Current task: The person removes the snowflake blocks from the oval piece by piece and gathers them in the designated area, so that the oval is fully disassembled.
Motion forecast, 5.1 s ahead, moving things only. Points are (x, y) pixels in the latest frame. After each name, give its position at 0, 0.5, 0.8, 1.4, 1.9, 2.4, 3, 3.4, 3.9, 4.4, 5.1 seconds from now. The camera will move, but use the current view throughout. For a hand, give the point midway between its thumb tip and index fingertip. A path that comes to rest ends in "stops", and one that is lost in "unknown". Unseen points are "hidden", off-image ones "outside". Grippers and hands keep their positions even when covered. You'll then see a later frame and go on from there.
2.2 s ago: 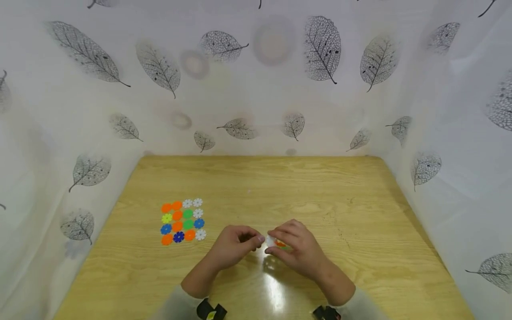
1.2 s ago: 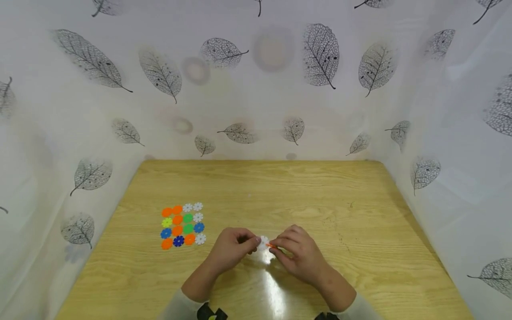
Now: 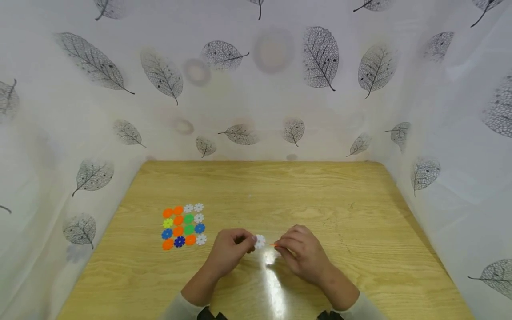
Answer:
white snowflake block: (243, 234) (228, 228) (219, 234) (198, 249) (190, 253) stops
orange snowflake block: (276, 244) (287, 238) (285, 240) (286, 240) (285, 241) (284, 242) (284, 241) (282, 239) (278, 240) (276, 240) (273, 239)
right hand: (276, 247) (287, 242) (285, 243) (286, 244) (285, 245) (285, 246) (284, 244) (283, 241) (280, 243) (277, 244) (272, 244)

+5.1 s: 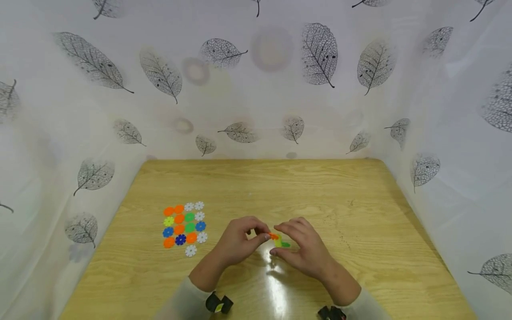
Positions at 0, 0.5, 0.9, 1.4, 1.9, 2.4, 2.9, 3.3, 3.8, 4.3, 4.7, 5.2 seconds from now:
orange snowflake block: (273, 236) (270, 236) (257, 226) (248, 224) (237, 225) (223, 228) (210, 234) (201, 238) (189, 245) (181, 250) stops
left hand: (270, 237) (267, 237) (255, 227) (244, 225) (232, 224) (219, 227) (206, 233) (196, 238) (184, 243) (175, 247) stops

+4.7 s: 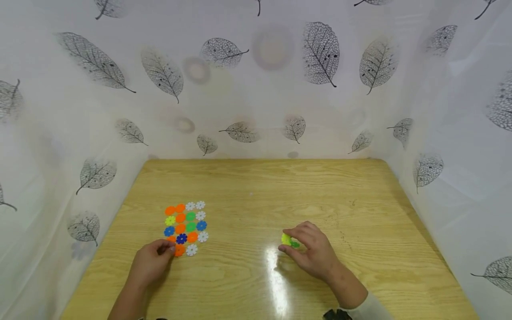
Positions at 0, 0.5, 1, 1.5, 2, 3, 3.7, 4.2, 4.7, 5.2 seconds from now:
yellow snowflake block: (286, 239) (286, 239) (286, 239) (285, 240) (286, 240) (281, 241) (277, 243) (271, 247) (269, 251) (266, 247)
green snowflake block: (295, 244) (296, 244) (295, 245) (295, 245) (295, 245) (290, 246) (286, 248) (280, 250) (277, 254) (275, 252)
left hand: (174, 248) (174, 249) (175, 249) (175, 249) (180, 245) (212, 233) (240, 236) (256, 245) (265, 252) (262, 249)
right hand: (281, 242) (281, 242) (280, 242) (280, 243) (280, 243) (275, 245) (270, 247) (266, 251) stops

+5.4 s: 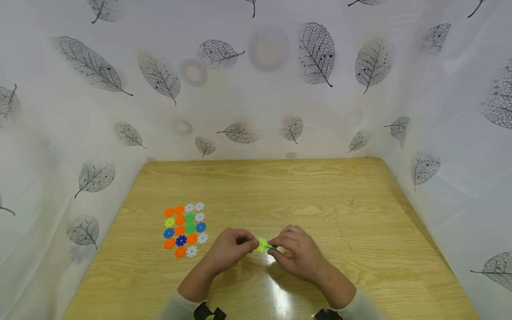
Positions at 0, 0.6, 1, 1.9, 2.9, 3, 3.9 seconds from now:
yellow snowflake block: (262, 245) (259, 246) (229, 234) (192, 238) (167, 253) stops
green snowflake block: (270, 247) (270, 249) (283, 239) (252, 236) (208, 249) (207, 248) (203, 248)
left hand: (258, 247) (252, 247) (225, 236) (187, 239) (159, 253) stops
right hand: (267, 251) (268, 252) (283, 243) (252, 238) (208, 245) stops

